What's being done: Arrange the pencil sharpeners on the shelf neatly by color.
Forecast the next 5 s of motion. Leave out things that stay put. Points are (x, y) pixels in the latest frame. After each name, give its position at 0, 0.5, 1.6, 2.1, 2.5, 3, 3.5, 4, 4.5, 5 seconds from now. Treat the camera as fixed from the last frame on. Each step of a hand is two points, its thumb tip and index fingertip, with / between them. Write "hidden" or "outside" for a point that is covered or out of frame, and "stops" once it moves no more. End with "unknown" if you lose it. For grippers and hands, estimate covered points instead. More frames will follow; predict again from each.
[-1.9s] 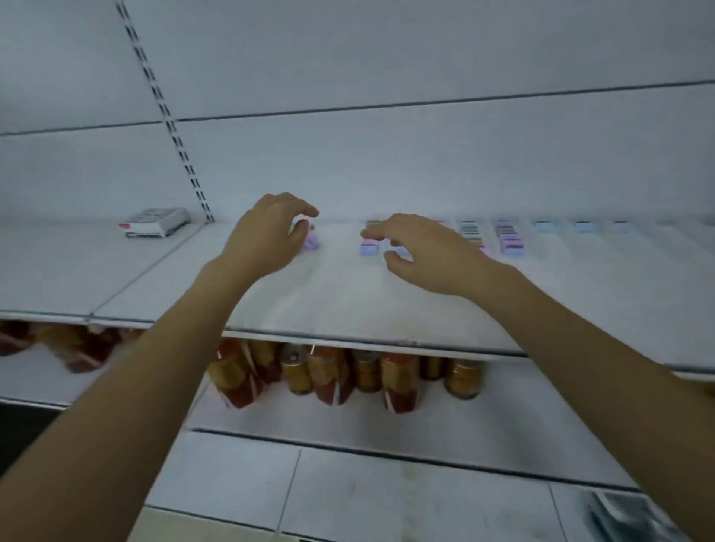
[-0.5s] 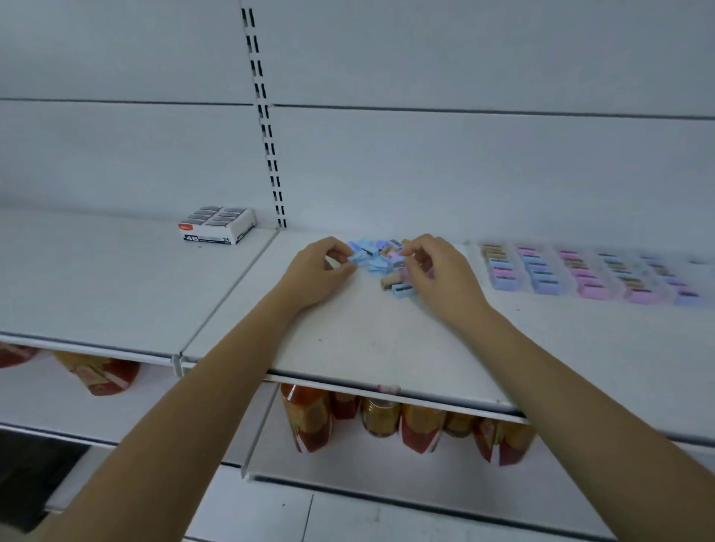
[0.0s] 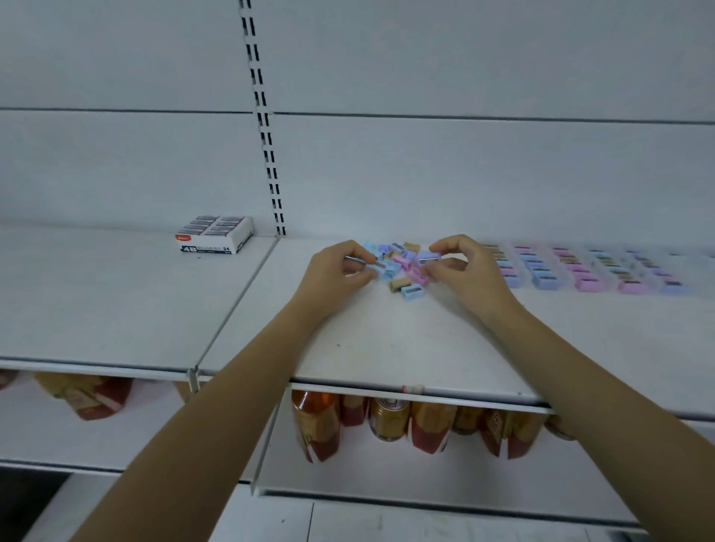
light blue pencil sharpener: (357, 260) (380, 253) (605, 233) outside outside outside stops
lavender pencil sharpener: (429, 257) (433, 267) outside outside outside outside outside outside outside outside
left hand: (370, 271)/(370, 265) (374, 258)/(377, 241) (655, 235)/(652, 226) outside outside outside outside outside outside (631, 214)/(617, 202)
right hand: (424, 264)/(431, 254) (419, 273)/(442, 262) outside/(704, 261) outside outside outside outside outside outside (688, 266)/(655, 249)

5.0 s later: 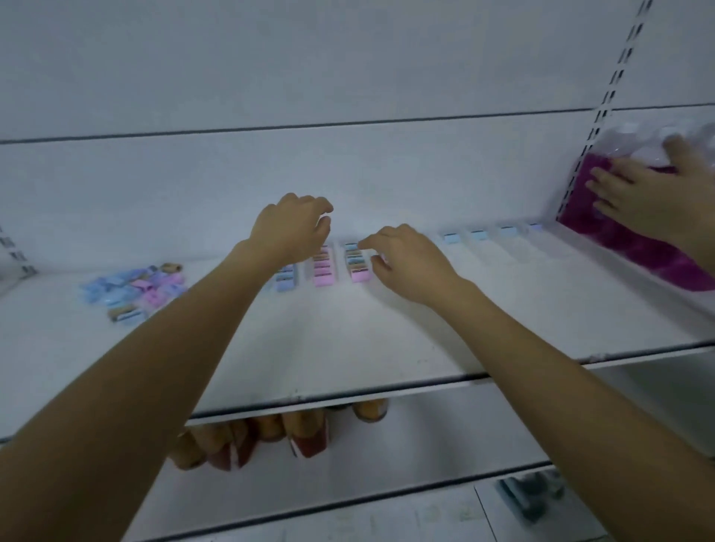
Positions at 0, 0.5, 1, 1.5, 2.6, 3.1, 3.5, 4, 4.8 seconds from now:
light blue pencil sharpener: hidden hidden hidden outside (24, 295) (20, 299) (52, 259) (293, 222) (409, 232)
pink pencil sharpener: hidden hidden hidden (83, 303) (64, 296) (68, 293) (111, 278) (331, 255) (459, 230)
left hand: (326, 211)/(328, 200) (182, 254)/(191, 241) (70, 288)/(99, 280) (69, 286)/(103, 281) (99, 294)/(110, 282) (107, 298)/(107, 283) (132, 258)/(143, 246) (315, 225)/(315, 218) (410, 235)/(411, 229)
right hand: (375, 252)/(359, 240) (272, 281)/(254, 265) (168, 302)/(161, 285) (144, 303)/(136, 294) (135, 295)/(135, 287) (135, 292)/(142, 285) (176, 277)/(177, 268) (349, 264)/(339, 251) (457, 230)/(456, 222)

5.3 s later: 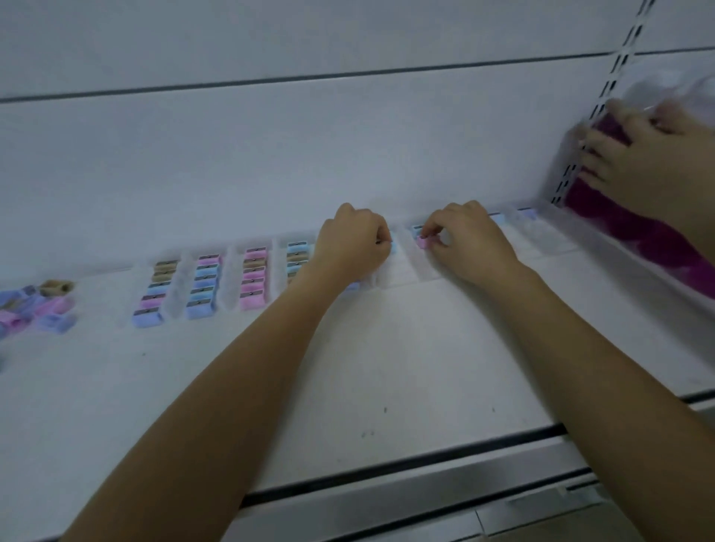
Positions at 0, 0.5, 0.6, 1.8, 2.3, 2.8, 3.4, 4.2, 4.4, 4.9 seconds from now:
light blue pencil sharpener: hidden hidden hidden hidden outside outside outside outside outside (103, 540)
left hand: (381, 232)/(383, 236) (393, 233)/(390, 243) (394, 232)/(389, 243) outside outside outside outside outside outside/(14, 490) outside/(149, 476)
right hand: (428, 235)/(424, 234) (433, 240)/(423, 239) (433, 240)/(423, 238) outside outside outside outside outside outside/(79, 515) (286, 517)/(266, 465)

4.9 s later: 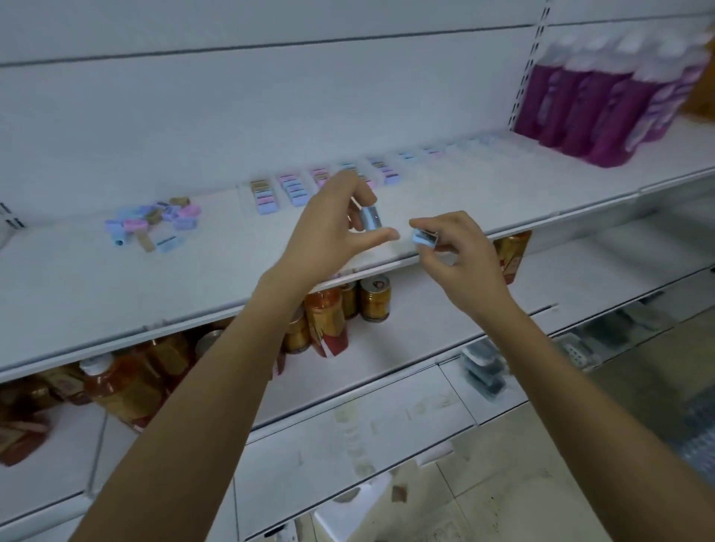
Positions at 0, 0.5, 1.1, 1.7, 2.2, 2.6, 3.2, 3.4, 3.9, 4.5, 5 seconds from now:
light blue pencil sharpener: (371, 218) (408, 135) (462, 127) (463, 139) (463, 148) stops
light blue pencil sharpener: (425, 238) (460, 171) (490, 129) (481, 145) (482, 144) stops
left hand: (401, 232)/(372, 207) (419, 145)/(419, 129) (475, 129)/(469, 124) (467, 141)/(459, 146) (463, 140)/(459, 142) (461, 139)/(459, 139) (375, 137)/(368, 132) (254, 187)/(255, 175) outside (73, 248)/(89, 219) (115, 220)/(110, 218)
right hand: (420, 245)/(409, 219) (460, 174)/(452, 157) (493, 131)/(484, 127) (490, 139)/(474, 142) (494, 140)/(476, 139) (493, 136)/(477, 132) (420, 161)/(400, 161) (349, 211)/(320, 204) (155, 285)/(115, 260) (147, 209)/(125, 225) (145, 224)/(138, 224)

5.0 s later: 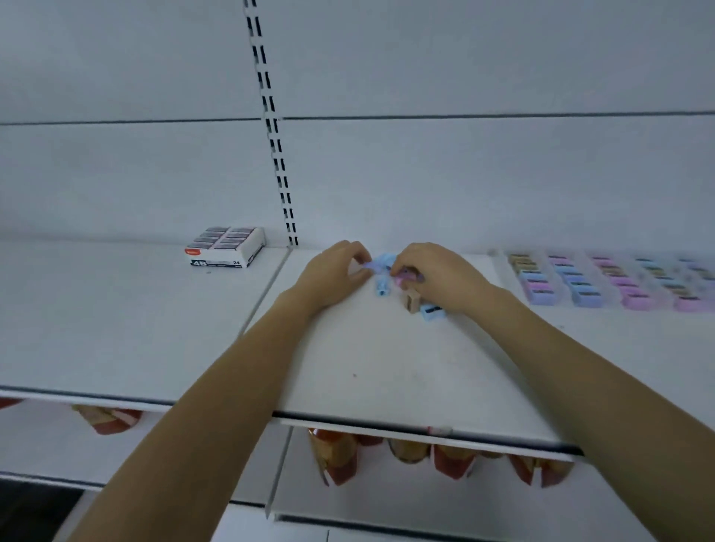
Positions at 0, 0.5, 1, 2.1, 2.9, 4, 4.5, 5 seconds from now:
lavender pencil sharpener: (369, 266) (374, 256) (373, 252) (567, 289) outside outside outside outside
pink pencil sharpener: (406, 276) (439, 259) (439, 253) (604, 341) outside outside outside outside
left hand: (373, 266)/(366, 261) (385, 261)/(387, 255) (383, 261)/(379, 250) (534, 275)/(526, 261) outside outside outside outside
right hand: (400, 280)/(391, 276) (442, 260)/(432, 245) (437, 264)/(441, 253) (571, 348)/(606, 340) outside outside outside outside

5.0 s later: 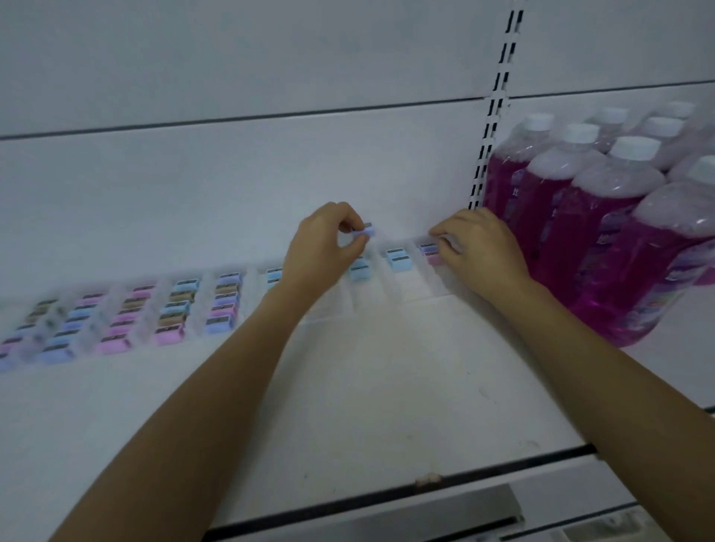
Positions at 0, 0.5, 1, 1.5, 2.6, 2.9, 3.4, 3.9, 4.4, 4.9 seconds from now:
lavender pencil sharpener: (362, 231) (312, 268) (264, 305) (264, 301) (39, 444) hidden hidden hidden hidden hidden
left hand: (369, 228)/(359, 233) (270, 280)/(262, 278) (278, 287)/(279, 286) (271, 286)/(278, 282) outside outside outside outside outside outside
right hand: (442, 238)/(433, 232) (317, 281)/(304, 282) (322, 300)/(300, 296) (315, 292)/(299, 292) outside outside outside outside outside outside

